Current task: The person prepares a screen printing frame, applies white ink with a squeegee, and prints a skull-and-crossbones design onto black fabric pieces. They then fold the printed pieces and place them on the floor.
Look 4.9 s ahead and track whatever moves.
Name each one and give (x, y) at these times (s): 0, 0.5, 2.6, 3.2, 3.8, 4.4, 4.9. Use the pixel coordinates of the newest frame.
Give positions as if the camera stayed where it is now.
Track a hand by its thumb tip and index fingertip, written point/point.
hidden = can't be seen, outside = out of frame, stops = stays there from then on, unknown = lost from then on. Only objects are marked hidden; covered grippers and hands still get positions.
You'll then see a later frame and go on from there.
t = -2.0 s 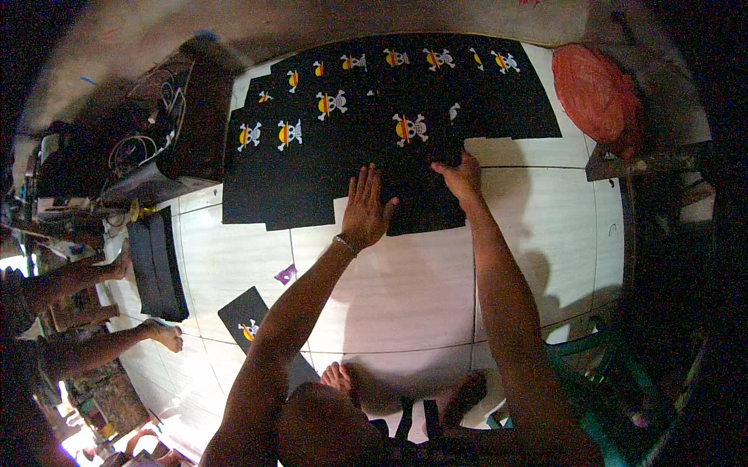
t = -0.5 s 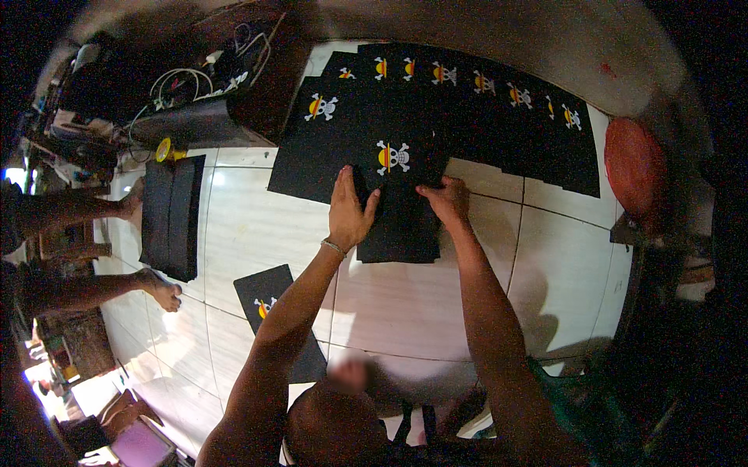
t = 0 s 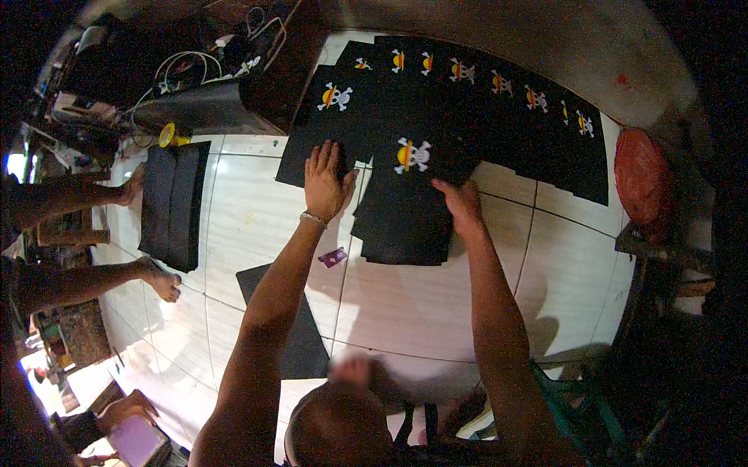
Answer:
stack of black skull-print fabric pieces: (409, 189) (406, 195) (420, 281) stops
batch of black skull-print fabric pieces: (485, 105) (485, 105) (444, 112) (440, 115) (435, 123) (405, 135) (399, 144)
left hand: (345, 168)/(337, 145) (415, 242)/(410, 218) (390, 122)/(370, 99) (393, 130)/(388, 110) (431, 157)/(416, 133) (384, 132)/(357, 111) (379, 152)/(360, 129)
right hand: (433, 184)/(445, 175) (427, 214)/(440, 202) (494, 137)/(517, 122) (475, 134)/(506, 127) (465, 142)/(497, 137) (431, 133)/(459, 124) (408, 128)/(422, 126)

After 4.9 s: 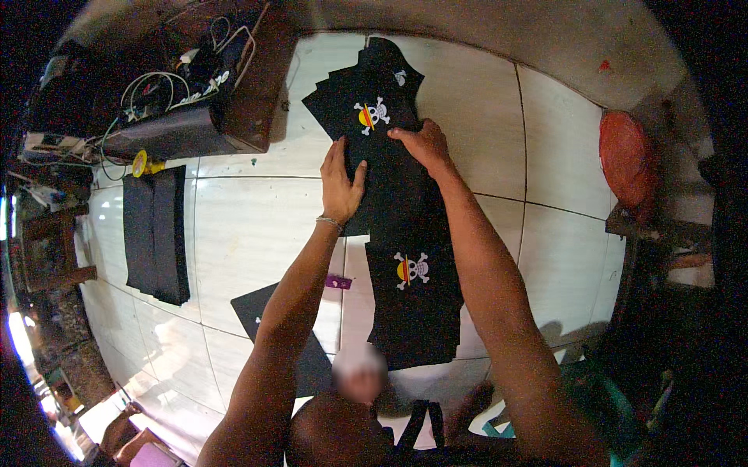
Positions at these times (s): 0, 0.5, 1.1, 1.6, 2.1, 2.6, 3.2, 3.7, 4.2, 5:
stack of black skull-print fabric pieces: (415, 292) (415, 292) (417, 290) (413, 287) (412, 288) (408, 287) (448, 278) (443, 287) (438, 270) (412, 256)
batch of black skull-print fabric pieces: (380, 146) (375, 183) hidden hidden hidden hidden hidden hidden hidden hidden
left hand: (362, 161)/(339, 138) (307, 159)/(332, 169) (378, 300)/(370, 304) (376, 334)/(370, 334) (381, 306)/(367, 296) (385, 306)/(371, 295) (411, 262)/(406, 258) (405, 274)/(409, 258) (391, 265)/(398, 241) (362, 243)/(366, 226)
right hand: (389, 133)/(404, 128) (416, 171)/(412, 159) (446, 281)/(462, 268) (451, 283)/(459, 277) (443, 284)/(463, 276) (422, 290)/(424, 276) (466, 283)/(459, 266) (456, 279)/(465, 268) (481, 271)/(481, 254) (476, 266)/(487, 248)

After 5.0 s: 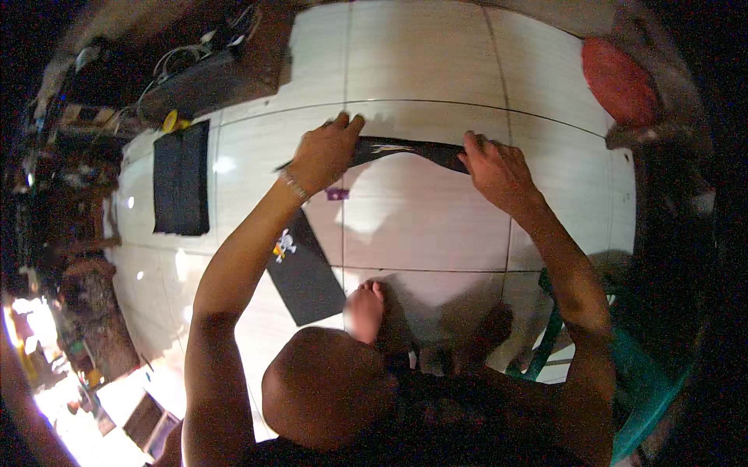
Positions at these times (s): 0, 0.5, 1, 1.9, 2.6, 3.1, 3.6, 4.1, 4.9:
stack of black skull-print fabric pieces: (397, 149) (327, 208) (298, 267) (305, 264) (300, 248) (392, 160) (389, 156) (380, 145) (427, 72)
left hand: (353, 142)/(356, 129) (266, 158)/(274, 143) (278, 249)/(265, 240) (299, 286)/(296, 288) (299, 286)/(298, 271) (371, 190)/(375, 183) (382, 177)/(378, 175) (397, 172)/(389, 165) (408, 172)/(379, 128)
right hand: (461, 157)/(468, 139) (357, 217)/(364, 194) (327, 289)/(337, 278) (325, 283)/(342, 268) (333, 273)/(329, 231) (420, 191)/(437, 173) (405, 204)/(409, 168) (382, 213)/(377, 194) (390, 172)/(419, 97)

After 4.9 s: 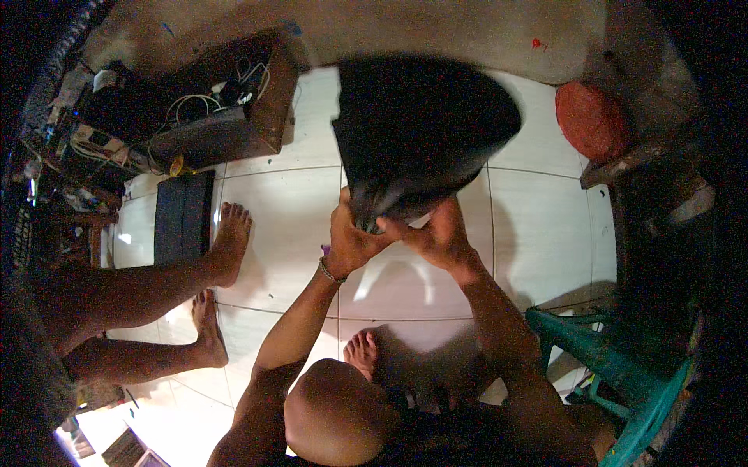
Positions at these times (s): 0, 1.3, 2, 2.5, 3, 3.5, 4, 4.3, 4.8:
stack of black skull-print fabric pieces: (415, 140) (425, 196) (410, 217) (405, 216) (408, 224) (409, 250) (411, 251) (412, 251) (407, 221)
left hand: (398, 229)/(374, 190) (403, 205)/(397, 175) (365, 214)/(366, 198) (358, 219)/(359, 192) (347, 224)/(357, 215) (354, 243)/(352, 246) (367, 251)/(366, 250) (368, 249)/(364, 248) (361, 246)/(340, 219)
right hand: (383, 229)/(408, 163) (427, 172)/(423, 155) (453, 216)/(455, 208) (445, 220)/(445, 210) (454, 223)/(457, 214) (451, 236)/(456, 230) (455, 231)/(459, 219) (452, 234)/(460, 218) (449, 238)/(456, 222)

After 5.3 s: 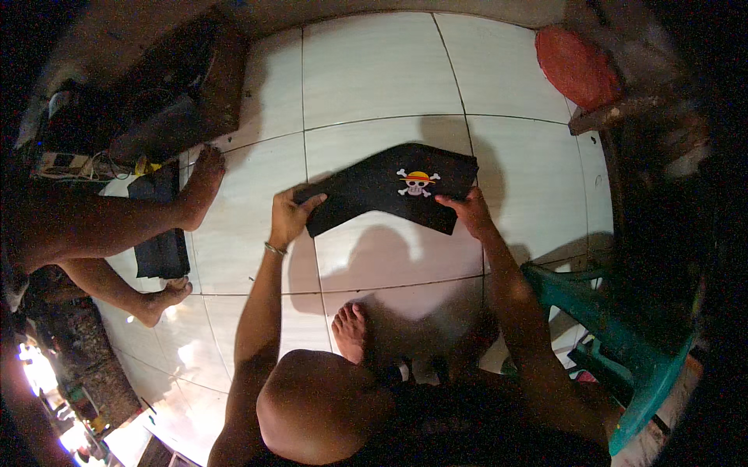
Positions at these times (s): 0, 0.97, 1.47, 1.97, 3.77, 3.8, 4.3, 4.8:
stack of black skull-print fabric pieces: (390, 184) (387, 187) (403, 185) (473, 420) hidden hidden hidden hidden
green plastic stool: (610, 336) (610, 336) (610, 336) (610, 336) (610, 336) (610, 336) (573, 383) (509, 316)
left hand: (323, 197)/(319, 190) (324, 169)/(322, 168) (400, 220)/(401, 220) outside/(393, 420) unknown
right hand: (437, 200)/(439, 188) (443, 199)/(436, 195) (411, 226)/(414, 232) (573, 460)/(529, 430) (664, 393)/(649, 387) (639, 412)/(629, 409) (573, 383)/(574, 385) (475, 386)/(469, 392)

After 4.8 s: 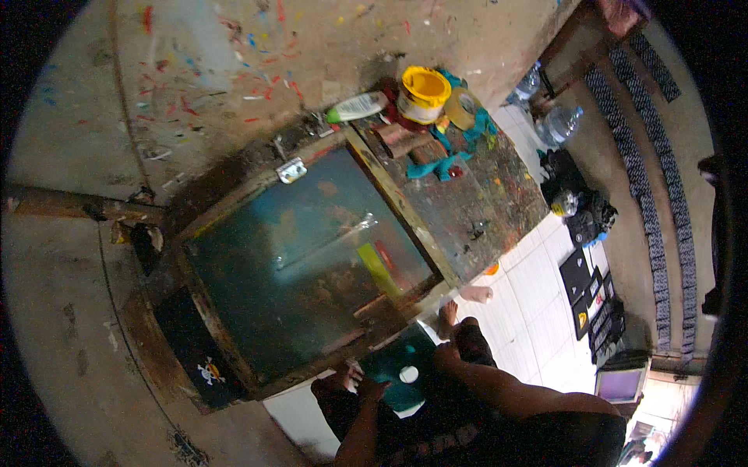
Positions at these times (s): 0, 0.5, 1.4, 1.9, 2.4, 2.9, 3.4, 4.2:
green plastic stool: (403, 368) (416, 359) (440, 340) (440, 340) (440, 340) (440, 340) (440, 340) hidden
yellow ink tub: (423, 95) (423, 95) (577, 229) (532, 289) (503, 263) stops
white ink tub: (471, 268) (471, 268) (471, 268) (471, 268) (471, 268) (471, 267) (454, 269) (496, 328)
left hand: (391, 383)/(378, 380) (384, 349)/(382, 336) (333, 358)/(332, 346) (412, 318)/(419, 309) (428, 301)/(434, 297) (446, 300)/(449, 292) (435, 316)/(434, 304) (467, 374)/(448, 329)
right hand: (436, 359)/(440, 356) (448, 209)/(451, 193) (578, 244)/(593, 214) (522, 290)/(535, 294) (491, 268)/(504, 271) (464, 266)/(481, 277) (445, 264)/(466, 277) (504, 350)/(502, 297)

